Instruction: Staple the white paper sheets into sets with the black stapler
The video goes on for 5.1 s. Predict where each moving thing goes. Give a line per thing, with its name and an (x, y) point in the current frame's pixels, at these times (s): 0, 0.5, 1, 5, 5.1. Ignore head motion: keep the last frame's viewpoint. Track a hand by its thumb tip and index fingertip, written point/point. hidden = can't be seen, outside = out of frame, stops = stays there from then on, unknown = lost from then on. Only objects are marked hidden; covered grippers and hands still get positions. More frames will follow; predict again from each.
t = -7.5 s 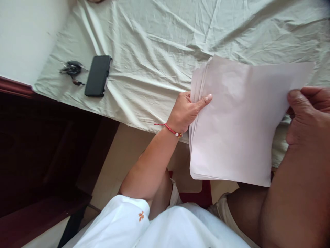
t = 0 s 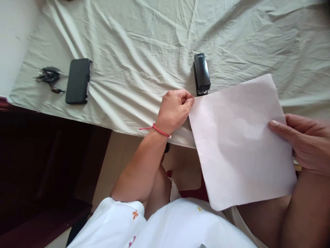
stack of white paper sheets: (243, 141) (243, 144) (253, 148) (236, 110) (237, 110)
left hand: (196, 98)/(194, 104) (189, 92)/(191, 91) (204, 87)/(210, 79) (189, 87)/(185, 96) (188, 86)/(185, 97)
right hand: (267, 127)/(262, 120) (262, 124)/(259, 121) (274, 125)/(271, 124) unknown

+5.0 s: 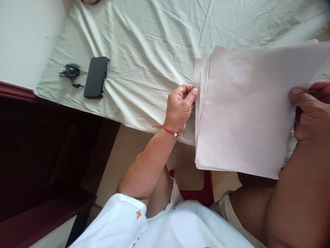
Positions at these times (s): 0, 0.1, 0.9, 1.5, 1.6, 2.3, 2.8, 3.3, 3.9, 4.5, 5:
left hand: (201, 86)/(196, 95) (200, 84)/(196, 95) (197, 94)/(202, 97) (204, 84)/(199, 98) (208, 86)/(200, 97) (202, 87)/(199, 98) (202, 86)/(200, 99) (201, 88)/(199, 101) (202, 89)/(200, 102) (200, 90)/(200, 101) (208, 84)/(196, 105)

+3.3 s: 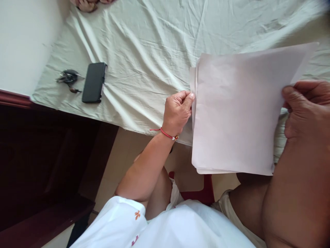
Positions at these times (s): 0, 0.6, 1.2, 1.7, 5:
stack of white paper sheets: (241, 112) (241, 112) (241, 112) (239, 114) (205, 59)
left hand: (196, 91)/(195, 103) (197, 91)/(196, 104) (195, 92)/(195, 103) (202, 87)/(192, 107) (169, 100)/(163, 90)
right hand: (279, 91)/(292, 83) (279, 90)/(290, 83) (279, 89)/(292, 83) (275, 90)/(288, 84) (269, 114)/(294, 101)

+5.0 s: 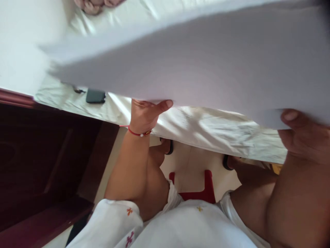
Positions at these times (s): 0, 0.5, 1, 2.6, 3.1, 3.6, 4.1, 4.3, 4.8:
stack of white paper sheets: (211, 62) (228, 76) (224, 78) (242, 144) (252, 138) (247, 146) (246, 147) (248, 146) (250, 146)
left hand: (176, 100)/(169, 91) (181, 112)/(175, 106) (181, 112)/(176, 102) (208, 141)/(198, 144) (209, 124)/(207, 122) (198, 101)/(201, 105) (197, 100)/(202, 102) (197, 98)/(203, 98) (197, 97)/(219, 88)
right hand: (272, 115)/(296, 102) (258, 115)/(285, 91) (256, 112)/(271, 97) unknown

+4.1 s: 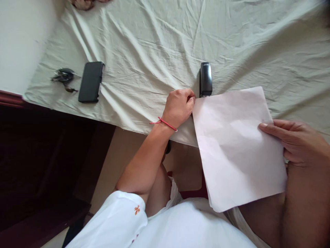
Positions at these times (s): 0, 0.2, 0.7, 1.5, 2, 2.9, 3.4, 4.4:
stack of white paper sheets: (240, 146) (242, 145) (244, 145) (245, 143) (271, 119) (226, 105) (231, 110) (233, 110)
left hand: (191, 99)/(197, 102) (192, 97)/(198, 98) (192, 96)/(213, 87) (193, 104)/(213, 91) (196, 98)/(211, 85) (202, 99)/(202, 99) (195, 92)/(194, 97) (195, 94)/(200, 97)
right hand: (255, 129)/(254, 127) (258, 128)/(256, 125) (261, 128)/(259, 125) (262, 127)/(260, 124) (299, 112)/(305, 113) (258, 98)/(266, 99) (261, 99)/(266, 97) (268, 101)/(272, 98)

